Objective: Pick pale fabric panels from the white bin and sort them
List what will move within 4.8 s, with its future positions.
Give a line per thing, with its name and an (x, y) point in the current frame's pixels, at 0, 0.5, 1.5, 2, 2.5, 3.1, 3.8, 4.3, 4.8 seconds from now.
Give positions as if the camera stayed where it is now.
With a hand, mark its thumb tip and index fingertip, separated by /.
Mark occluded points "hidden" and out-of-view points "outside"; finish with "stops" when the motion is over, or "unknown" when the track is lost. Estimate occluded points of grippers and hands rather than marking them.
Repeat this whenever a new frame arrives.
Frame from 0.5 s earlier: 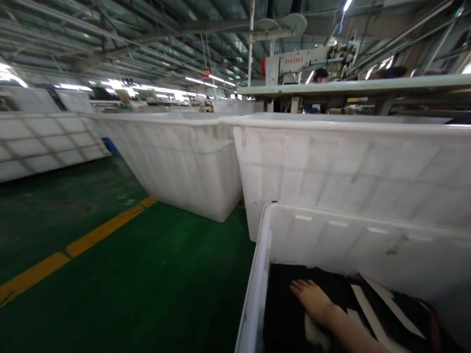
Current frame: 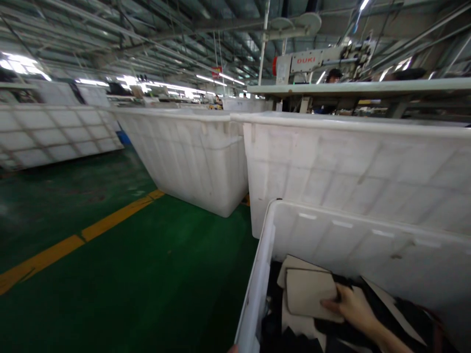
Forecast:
bunch of pale fabric panels: (311, 291) (340, 255) (249, 325) (240, 327) (234, 263) (260, 280) (242, 304) (245, 307) (246, 309)
right hand: (323, 301)/(320, 291) (367, 268)/(346, 251) unknown

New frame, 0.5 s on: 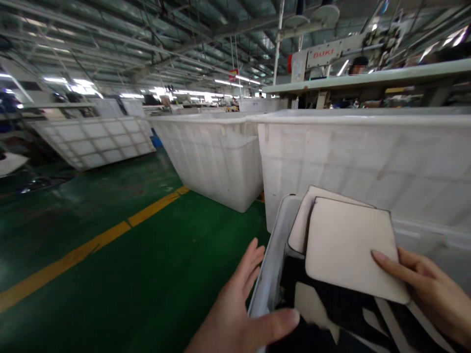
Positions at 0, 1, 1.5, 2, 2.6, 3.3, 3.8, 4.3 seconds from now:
bunch of pale fabric panels: (350, 247) (261, 292) (253, 293) (249, 245) (269, 254) (255, 275) (257, 277) (258, 279)
left hand: (291, 313)/(256, 245) (245, 293)/(241, 272) (236, 292)/(238, 273) (235, 240)/(249, 253) (241, 277)/(245, 245) (248, 281)/(251, 265) (248, 282)/(251, 265) (249, 286)/(252, 266)

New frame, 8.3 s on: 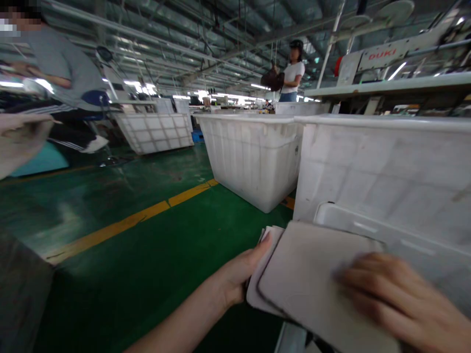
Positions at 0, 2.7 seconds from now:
bunch of pale fabric panels: (269, 270) (282, 279)
left hand: (273, 241)/(289, 261) (280, 248)/(288, 249)

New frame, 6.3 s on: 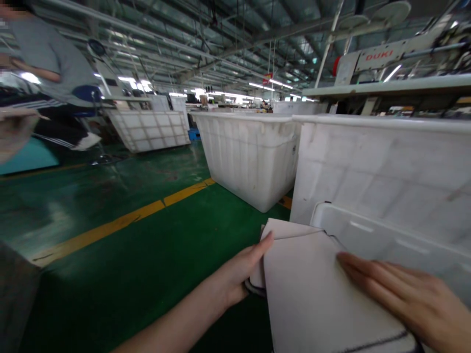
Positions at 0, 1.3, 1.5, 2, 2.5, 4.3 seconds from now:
bunch of pale fabric panels: (283, 245) (291, 257) (291, 261) (283, 258) (287, 258) (298, 262)
left hand: (274, 239)/(287, 251) (289, 254)/(283, 252) (287, 254)/(282, 257) (283, 258)/(269, 254) (285, 254)/(270, 250) (288, 259)/(281, 250)
right hand: (369, 289)/(346, 271) (360, 286)/(349, 277) (371, 350)/(364, 316) (368, 332)/(366, 306) (379, 318)/(367, 309) unknown

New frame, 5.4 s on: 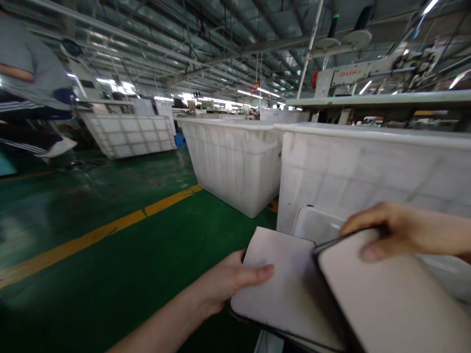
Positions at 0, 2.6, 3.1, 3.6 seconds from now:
bunch of pale fabric panels: (286, 284) (287, 275) (285, 276) (257, 283)
left hand: (272, 270)/(278, 261) (264, 278)/(271, 268) (263, 278)/(270, 266) (257, 263)/(266, 262)

